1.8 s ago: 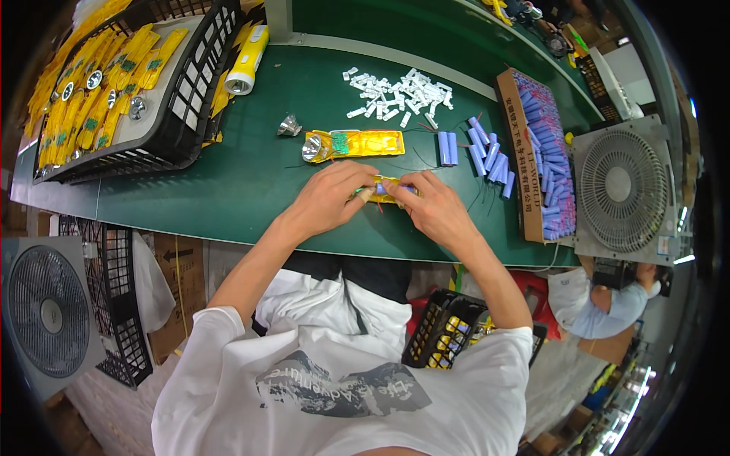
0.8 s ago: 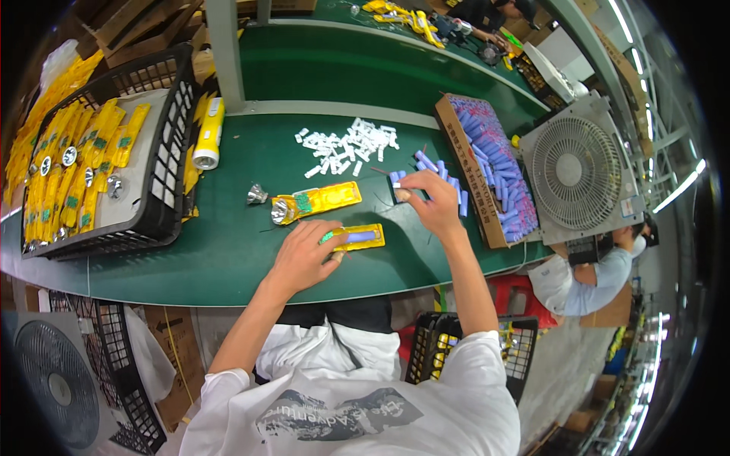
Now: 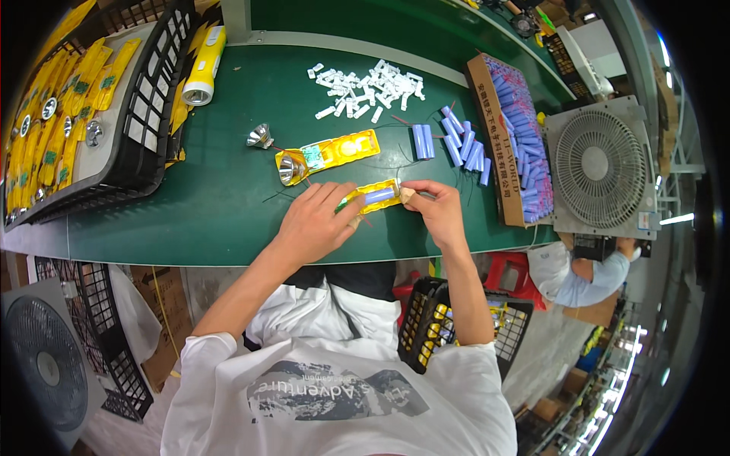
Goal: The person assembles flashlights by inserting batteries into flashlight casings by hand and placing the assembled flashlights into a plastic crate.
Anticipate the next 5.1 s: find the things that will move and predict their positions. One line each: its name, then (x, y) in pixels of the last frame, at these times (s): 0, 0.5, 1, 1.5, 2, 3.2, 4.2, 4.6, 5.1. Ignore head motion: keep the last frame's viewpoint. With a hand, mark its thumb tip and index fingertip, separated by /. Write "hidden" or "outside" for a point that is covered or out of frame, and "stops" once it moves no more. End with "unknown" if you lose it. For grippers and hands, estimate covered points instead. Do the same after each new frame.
yellow flashlight casing: (366, 199) (367, 196) (369, 194) (352, 196) (376, 255) (468, 402) hidden hidden hidden
yellow flashlight casing: (331, 153) (331, 153) (331, 153) (331, 153) (331, 153) (330, 132) (348, 195) (353, 194) (347, 195)
purple battery with wires: (379, 196) (378, 192) (377, 191) (363, 194) (381, 254) (463, 405) hidden hidden hidden
purple battery with wires: hidden hidden hidden hidden hidden hidden hidden (450, 137) (403, 175)
small white plastic clip: (399, 186) (397, 186) (396, 183) (383, 188) hidden hidden hidden hidden hidden
left hand: (352, 220)/(359, 200) (350, 220)/(357, 197) (353, 220)/(361, 199) (339, 214)/(346, 195) (337, 232)/(343, 192) (316, 163)/(315, 124) (350, 210)/(347, 196) (351, 194)/(341, 194) (355, 193)/(344, 193)
right hand: (404, 192)/(400, 185) (406, 187)/(407, 181) (397, 182)/(400, 175) (387, 211)/(388, 197) (385, 275)/(400, 274) (469, 395)/(469, 400) (438, 138)/(449, 128) (441, 145)/(442, 139) (400, 188)/(396, 157)

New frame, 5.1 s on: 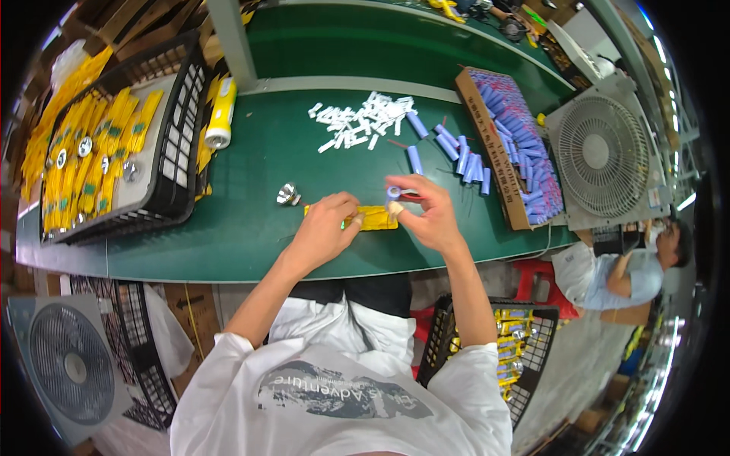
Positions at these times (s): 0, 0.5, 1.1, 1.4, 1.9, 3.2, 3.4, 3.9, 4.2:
purple battery with wires: (398, 194) (370, 212) (370, 215) (376, 213) (424, 194) (369, 215) stops
small white plastic clip: hidden hidden hidden hidden hidden hidden hidden (375, 147) (383, 134)
left hand: (360, 215)/(351, 216) (354, 222)/(354, 213) (348, 225)/(346, 220) stops
right hand: (397, 206)/(390, 179) (377, 223)/(380, 209) (380, 229)/(379, 212) (383, 224)/(382, 206) (428, 198)/(429, 171) (381, 223)/(367, 211) (381, 225)/(370, 217) (378, 139)/(381, 136) (393, 134)/(396, 132)

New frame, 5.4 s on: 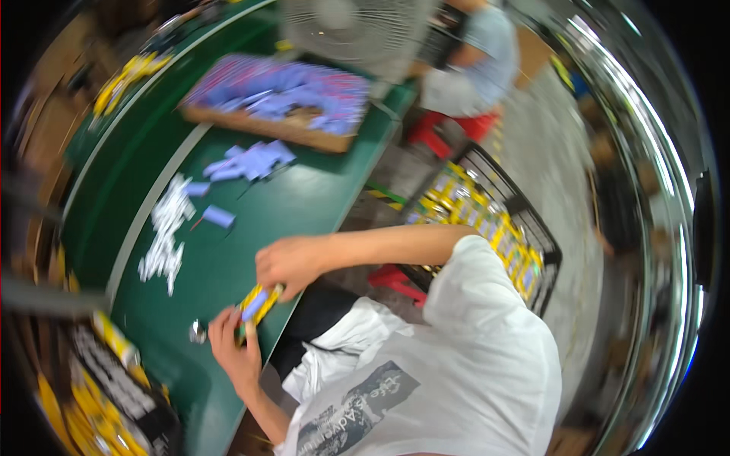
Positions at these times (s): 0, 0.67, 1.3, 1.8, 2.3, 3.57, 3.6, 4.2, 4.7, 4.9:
yellow flashlight casing: (253, 310) (530, 273) hidden hidden hidden hidden hidden hidden hidden hidden
yellow flashlight casing: (99, 393) (99, 393) (99, 393) (99, 393) (103, 387) (237, 292) stops
purple battery with wires: (255, 304) (529, 280) hidden hidden hidden hidden hidden hidden hidden hidden
purple battery with wires: hidden hidden hidden (258, 154) (286, 210) (274, 207) (269, 209) (235, 286) stops
left hand: (251, 324)/(237, 310) (202, 318)/(175, 313) (161, 380)/(138, 379) (117, 373)/(108, 373) (114, 390)/(93, 394) (249, 294)/(236, 285) (248, 293)/(237, 286) (232, 302)/(226, 296) stops
right hand: (286, 297)/(278, 285) (507, 273)/(513, 281) (345, 174)/(349, 165) (261, 165)/(262, 151) (290, 189)/(279, 188) (276, 204)/(265, 189) (271, 207)/(259, 189) (249, 281)/(227, 284) (253, 276)/(233, 279) (254, 275)/(236, 278)

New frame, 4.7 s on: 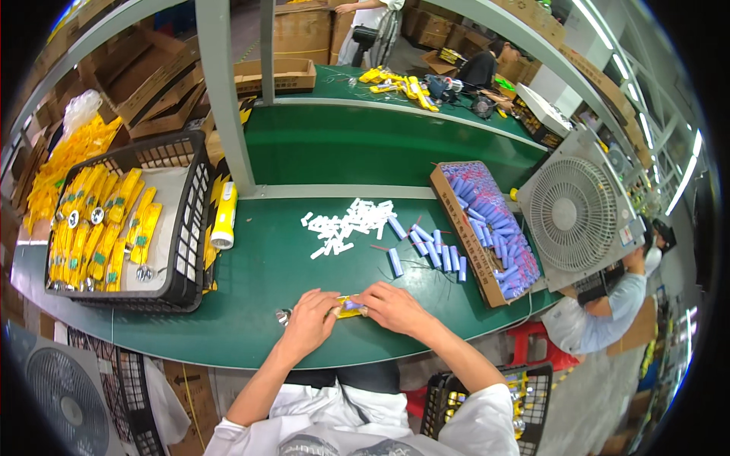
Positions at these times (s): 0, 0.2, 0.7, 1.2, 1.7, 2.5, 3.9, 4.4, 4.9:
yellow flashlight casing: (339, 308) (337, 308) (336, 305) (320, 306) (320, 309) (320, 308) (320, 310) (322, 308) (444, 354)
purple battery with wires: (355, 304) (351, 305) (349, 302) (336, 304) (337, 304) (339, 305) (339, 306) (338, 306) (462, 371)
small white plastic clip: hidden hidden hidden (346, 243) (393, 271) (361, 301) (360, 304) hidden hidden
left hand: (337, 309)/(336, 304) (338, 310)/(337, 304) (335, 311)/(332, 302) (338, 313)/(339, 299) (353, 306)/(354, 299) (349, 303)/(347, 297) (352, 303)/(349, 298) (307, 353)/(301, 333) (295, 322)/(288, 296)
right hand: (366, 312)/(355, 300) (367, 312)/(355, 301) (367, 268)/(362, 261) (352, 244)/(356, 242) (402, 273)/(402, 266) (371, 296)/(371, 290) (365, 299)/(362, 294) (354, 325)/(346, 293) (451, 391)/(471, 376)

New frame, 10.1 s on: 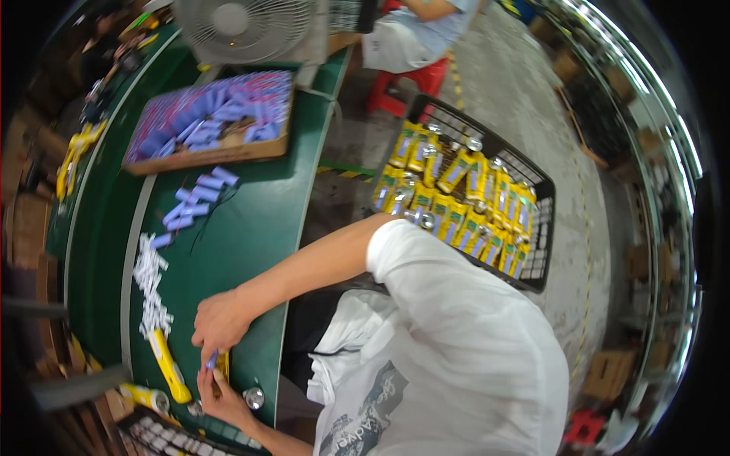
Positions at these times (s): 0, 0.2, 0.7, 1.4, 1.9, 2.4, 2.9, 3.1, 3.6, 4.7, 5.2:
purple battery with wires: (212, 359) (219, 353) (221, 352) (214, 355) (217, 359) (218, 350) (219, 349) (219, 351) (221, 349) (227, 348) (223, 353)
small white plastic clip: hidden hidden hidden (174, 298) (161, 292) (228, 306) (182, 281) (167, 271) (222, 298) (235, 320) hidden
left hand: (214, 371)/(209, 368) (225, 363)/(218, 359) (231, 356)/(219, 355) (226, 361)/(213, 358) (232, 351)/(216, 347) (231, 345)/(221, 344) (231, 344)/(221, 344) (232, 345)/(222, 344) (234, 345)/(223, 342) (240, 347)/(229, 343) (228, 358)/(220, 356)
right hand: (225, 356)/(213, 362) (233, 338)/(216, 352) (237, 331)/(218, 340) (168, 297)/(166, 288) (164, 289)/(165, 282) (228, 298)/(223, 297) (188, 275)/(184, 271) (173, 272)/(166, 267) (247, 306)/(229, 303) (227, 312)/(222, 312) (239, 335)/(224, 334)

